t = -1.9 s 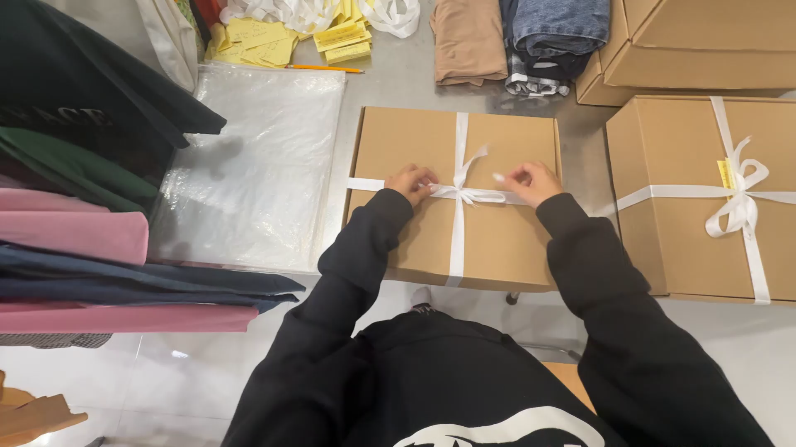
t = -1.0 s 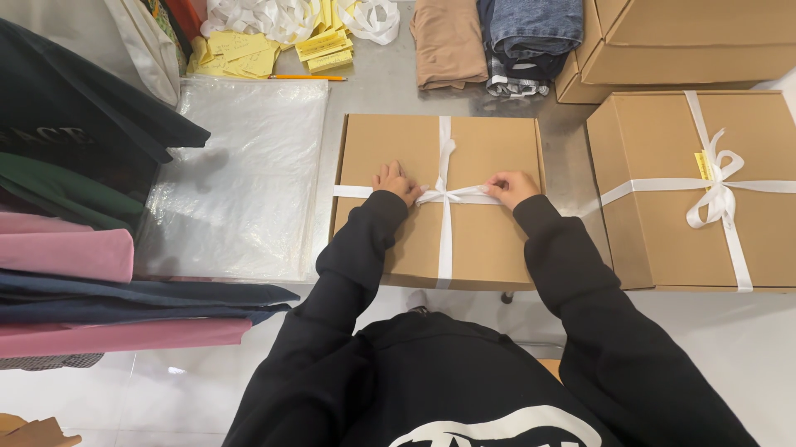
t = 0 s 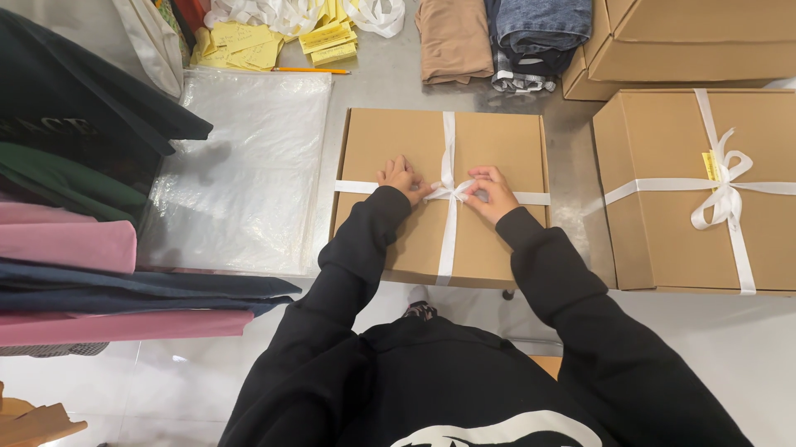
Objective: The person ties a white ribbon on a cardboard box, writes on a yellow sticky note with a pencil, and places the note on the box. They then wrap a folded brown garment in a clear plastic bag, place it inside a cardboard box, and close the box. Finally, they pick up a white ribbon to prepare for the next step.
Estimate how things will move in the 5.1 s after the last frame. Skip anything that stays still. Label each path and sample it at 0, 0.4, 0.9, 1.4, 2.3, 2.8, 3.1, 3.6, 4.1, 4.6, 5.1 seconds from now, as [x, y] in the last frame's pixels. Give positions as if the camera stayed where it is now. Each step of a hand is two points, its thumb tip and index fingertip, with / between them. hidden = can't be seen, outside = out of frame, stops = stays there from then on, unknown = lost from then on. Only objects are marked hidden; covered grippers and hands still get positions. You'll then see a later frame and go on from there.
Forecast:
white ribbon tied in a bow: [453, 194] [454, 193] [449, 191] [451, 191] [447, 190] [463, 176] stops
left hand: [435, 188]/[421, 193] [452, 190]/[441, 189] [442, 183]/[434, 189] [438, 181]/[431, 179] [427, 187]/[424, 186] [403, 183]/[401, 180] [360, 203]/[359, 200] [260, 160]/[260, 158] [212, 95]/[212, 94] [261, 64]/[264, 65] [298, 77]/[298, 75]
right hand: [462, 201]/[467, 196] [461, 208]/[465, 204] [478, 191]/[483, 183] [486, 185]/[485, 175] [486, 182]/[487, 175] [507, 173]/[507, 168] [466, 180]/[461, 177] [339, 135]/[338, 136] [286, 87]/[288, 82] [342, 74]/[336, 62] [337, 74]/[337, 66]

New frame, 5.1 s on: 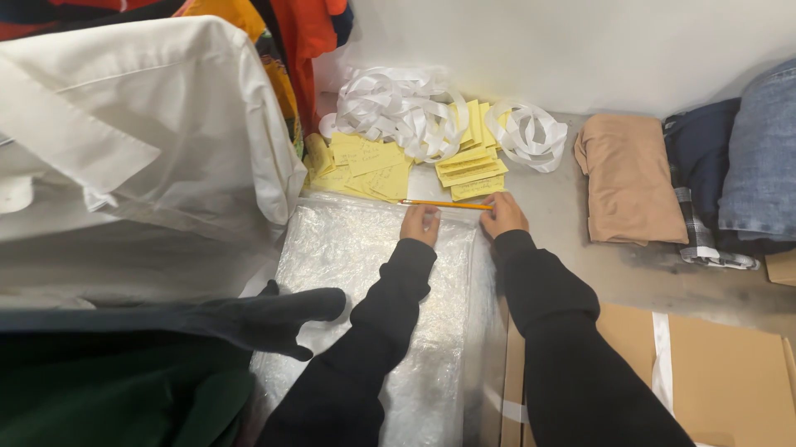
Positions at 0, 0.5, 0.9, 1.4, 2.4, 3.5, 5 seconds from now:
orange pencil: [450, 204] [463, 201] [484, 216] [539, 214] [502, 227] [516, 210] [496, 215]
stack of folded yellow notes: [471, 173] [471, 173] [469, 175] [472, 177] [477, 183] [492, 177] [482, 180]
left hand: [438, 216]/[436, 212] [443, 200]/[443, 180] [432, 168]/[433, 162] [457, 203]/[454, 201] [448, 194]/[445, 190] [435, 183]/[431, 171] [413, 204]/[406, 193]
right hand: [485, 215]/[486, 205] [496, 206]/[498, 199] [512, 199]/[513, 189] [501, 182]/[493, 191] [472, 201]/[492, 194] [497, 186]/[518, 185] [502, 181]/[500, 199]

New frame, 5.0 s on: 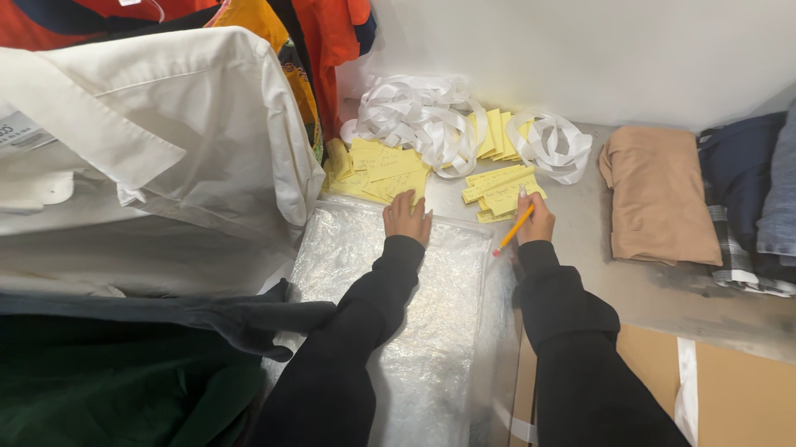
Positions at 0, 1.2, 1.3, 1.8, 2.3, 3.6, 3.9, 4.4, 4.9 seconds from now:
orange pencil: [515, 227] [479, 252] [464, 274] [495, 417] [564, 430] [566, 293] [512, 232] [522, 213] [513, 212]
yellow note with handwriting: [400, 184] [377, 205] [394, 221] [430, 350] [468, 366] [478, 298] [473, 223] [502, 200] [491, 197]
left hand: [429, 212]/[423, 201] [388, 218]/[368, 214] [403, 235]/[376, 229] [444, 333]/[438, 316] [449, 357]/[443, 333] [454, 301]/[420, 259] [454, 218]/[439, 195] [491, 209]/[501, 192] [465, 199]/[467, 187]
right hand: [522, 192]/[520, 211] [462, 220]/[473, 224] [439, 240]/[463, 234] [450, 334]/[483, 348] [513, 345]/[540, 364] [494, 277]/[511, 267] [503, 226]/[533, 218] [528, 206]/[547, 198] [526, 199]/[544, 199]

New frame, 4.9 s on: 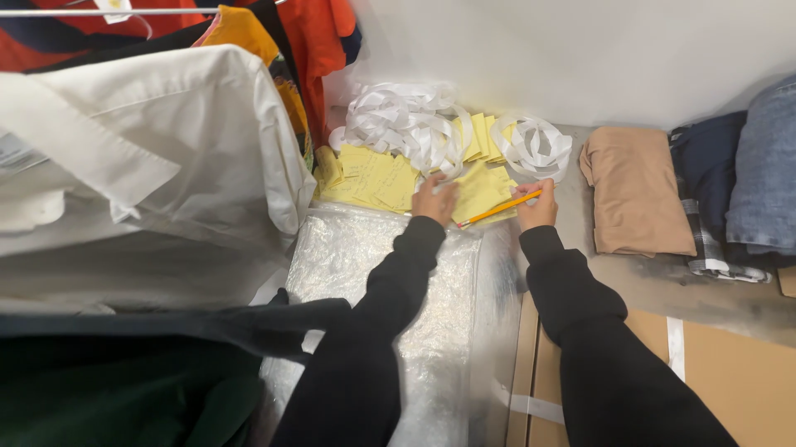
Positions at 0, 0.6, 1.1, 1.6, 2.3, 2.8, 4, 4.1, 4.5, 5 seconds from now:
orange pencil: [501, 207] [524, 202] [528, 206] [524, 210] [484, 229] [396, 212] [520, 421] [533, 437] outside outside
folded yellow sticky note: hidden hidden hidden hidden [384, 172] [361, 170] [473, 357] [482, 372] [584, 429] outside
left hand: [455, 197]/[457, 186] [470, 208]/[474, 187] [445, 197]/[443, 186] [390, 193]/[374, 188] [367, 181]/[360, 185] [351, 182]/[349, 182] [476, 378]/[472, 356] [487, 390]/[485, 369] [593, 442]/[587, 416] outside
right hand: [513, 195]/[530, 194] [534, 202]/[546, 206] [543, 196]/[551, 208] [533, 194]/[536, 208] [487, 200]/[500, 210] [379, 201]/[393, 205] [487, 348]/[519, 364] [499, 361]/[533, 377] [615, 424]/[655, 430] outside

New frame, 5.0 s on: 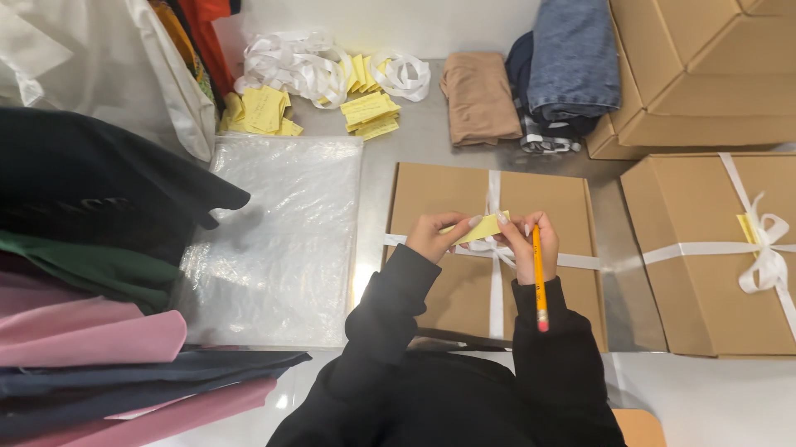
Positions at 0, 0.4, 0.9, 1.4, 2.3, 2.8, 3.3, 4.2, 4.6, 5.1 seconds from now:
orange pencil: [539, 273] [598, 306] [620, 337] [586, 292] [489, 235] [475, 221] [498, 175] [480, 185] [479, 192] [477, 194]
folded yellow sticky note: [480, 227] [528, 250] [581, 274] [506, 237] [460, 197] [461, 203] [442, 205] stops
left hand: [474, 222]/[477, 221] [501, 240]/[503, 238] [575, 264]/[560, 265] [478, 225]/[477, 222] [435, 190]/[437, 181] [459, 234]/[454, 206] [461, 232]/[446, 209] [443, 236]/[431, 214] stops
right hand: [500, 219]/[526, 228] [560, 234]/[584, 259] [586, 256]/[618, 282] [544, 227]/[556, 243] [489, 190]/[500, 198] [481, 191]/[496, 202] [449, 173]/[451, 195] [424, 190]/[436, 202] [428, 197]/[437, 204] [426, 200]/[435, 208]

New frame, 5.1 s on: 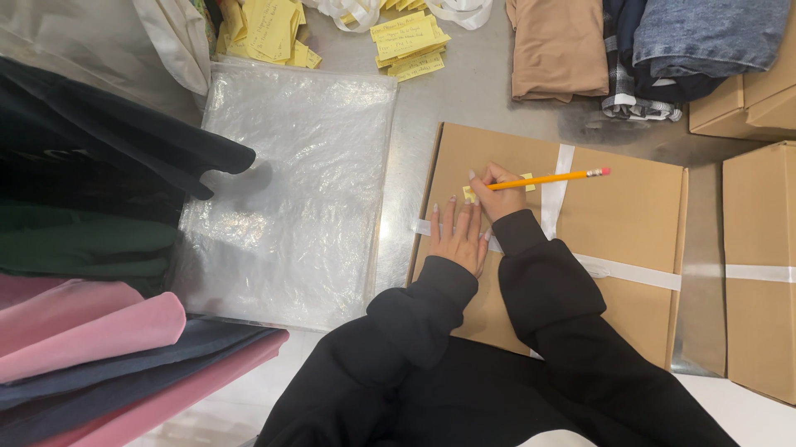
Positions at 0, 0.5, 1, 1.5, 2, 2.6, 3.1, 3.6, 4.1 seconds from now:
orange pencil: [540, 180] [539, 183] [541, 182] [543, 180] [542, 180] [549, 182] [553, 178] [569, 171] [566, 179]
right hand: [472, 180]/[483, 191] [472, 178]/[483, 190] [474, 176]/[483, 190] [477, 177]/[486, 191] [479, 177]/[488, 189] [487, 175]/[494, 186] [487, 174]/[495, 186] [496, 170]/[505, 180] [495, 176]/[505, 185]

